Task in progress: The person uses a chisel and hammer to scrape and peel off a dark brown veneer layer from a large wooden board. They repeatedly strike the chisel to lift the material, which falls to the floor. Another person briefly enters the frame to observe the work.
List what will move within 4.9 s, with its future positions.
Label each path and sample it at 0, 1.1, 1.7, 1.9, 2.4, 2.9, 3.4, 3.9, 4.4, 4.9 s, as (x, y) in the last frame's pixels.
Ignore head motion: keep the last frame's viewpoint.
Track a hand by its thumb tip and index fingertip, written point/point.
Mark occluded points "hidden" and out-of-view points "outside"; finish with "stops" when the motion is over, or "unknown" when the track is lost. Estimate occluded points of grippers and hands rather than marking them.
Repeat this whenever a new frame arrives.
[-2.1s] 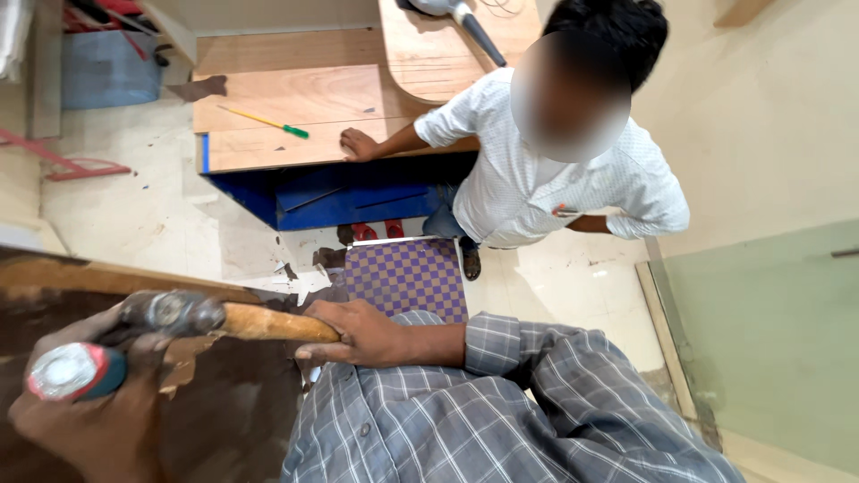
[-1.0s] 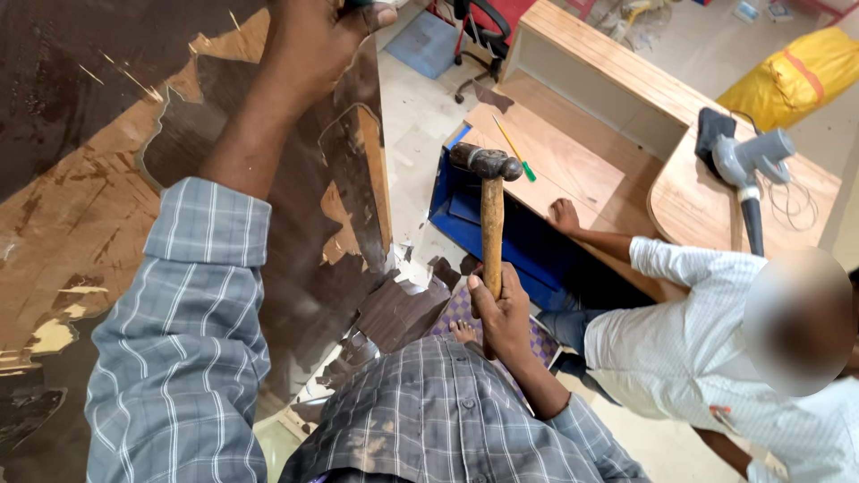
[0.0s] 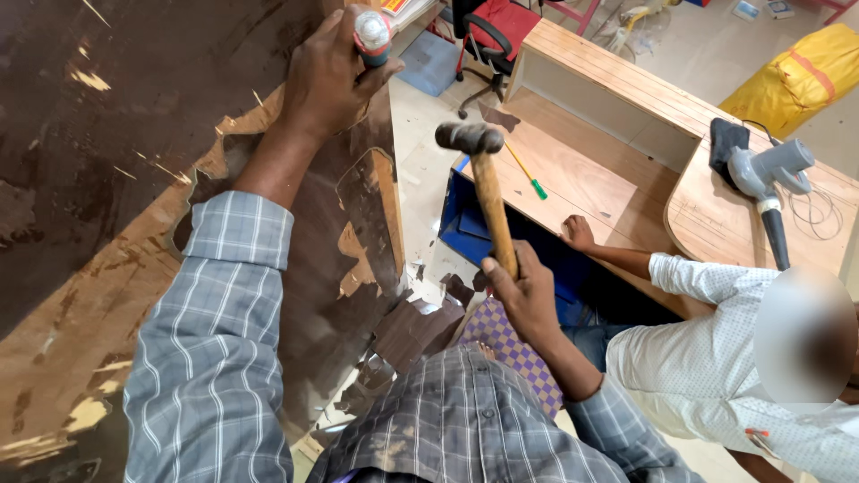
wooden-handled ball-peen hammer: (491, 199) (552, 124) (506, 120) (533, 119) (581, 88) (527, 97) (527, 189) (502, 234) (502, 217) (613, 171)
chisel with blue and red handle: (373, 51) (422, 39) (415, 47) (405, 35) (383, 29) (364, 39) (387, 174) (333, 117) (389, 75) (451, 66)
left hand: (402, 67)/(365, 17) (432, 63)/outside (424, 71)/(409, 20) (413, 65)/(400, 4) (396, 51)/outside (383, 56)/outside (393, 179)/(388, 155) (365, 119)/(341, 97) (397, 89)/(397, 53) (468, 81)/(464, 52)
right hand: (486, 260)/(493, 254) (519, 191)/(526, 197) (504, 170)/(514, 181) (522, 168)/(532, 183) (543, 135)/(544, 142) (511, 134)/(516, 148) (520, 231)/(526, 248) (496, 267)/(498, 280) (500, 257)/(501, 266) (576, 229)/(567, 234)

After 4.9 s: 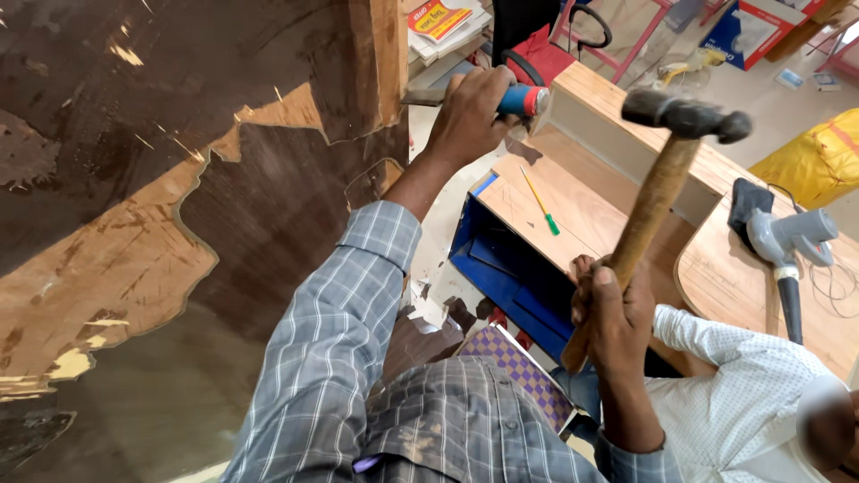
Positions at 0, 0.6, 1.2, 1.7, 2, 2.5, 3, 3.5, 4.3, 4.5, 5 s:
wooden-handled ball-peen hammer: (648, 215) (591, 181) (556, 162) (535, 146) (540, 147) (515, 140) (524, 114) (502, 122) (555, 134) (542, 129) (522, 115)
chisel with blue and red handle: (494, 99) (434, 64) (421, 70) (410, 75) (412, 77) (414, 73) (420, 54) (399, 124) (425, 66) (431, 66) (425, 57)
left hand: (508, 114)/(509, 88) (460, 80)/(440, 71) (436, 67)/(440, 70) (438, 87)/(429, 77) (435, 78)/(438, 80) (432, 76)/(438, 76) (451, 71)/(434, 51) (423, 132)/(406, 87) (429, 80)/(448, 37) (433, 77)/(452, 41) (431, 76)/(444, 25)
right hand: (607, 268)/(596, 272) (563, 243)/(560, 246) (530, 211)/(535, 215) (520, 190)/(527, 189) (520, 187)/(526, 185) (503, 172)/(510, 171) (511, 150)/(524, 165) (504, 178)/(513, 184) (540, 165)/(541, 171) (527, 163)/(530, 159) (517, 150)/(525, 164)

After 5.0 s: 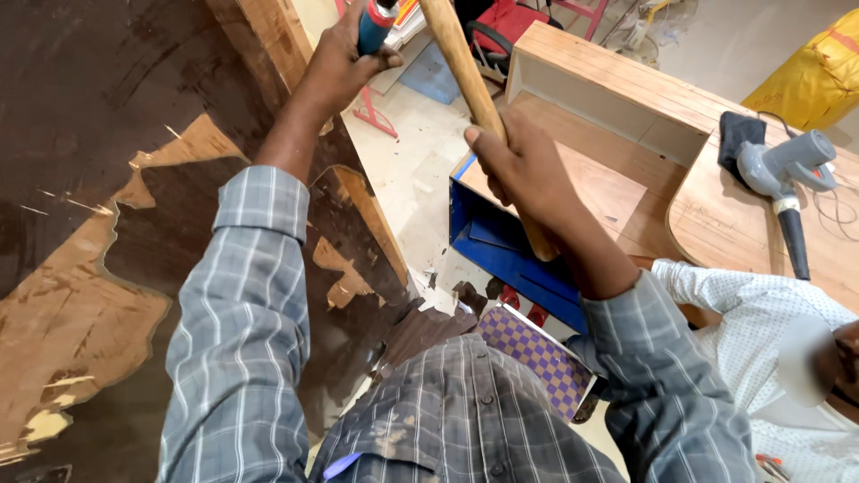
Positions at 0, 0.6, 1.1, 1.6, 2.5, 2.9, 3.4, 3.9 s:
wooden-handled ball-peen hammer: (475, 91) (493, 82) (461, 101) (492, 231) (523, 386) (541, 420) (543, 427) (539, 420)
chisel with blue and red handle: (370, 38) (365, 37) (364, 92) (379, 281) (406, 402) (404, 406) (411, 399) (423, 368)
left hand: (382, 58)/outside (389, 57)/(374, 1) (389, 111)/(367, 60) (399, 283)/(388, 264) (422, 400)/(420, 379) (418, 406)/(417, 389) (413, 403)/(423, 385) (443, 368)/(431, 359)
right hand: (474, 132)/(487, 145) (483, 122)/(486, 131) (467, 143)/(482, 155) (492, 278)/(507, 285) (516, 423)/(523, 428) (530, 452)/(535, 458) (530, 449)/(533, 455) (528, 445)/(534, 453)

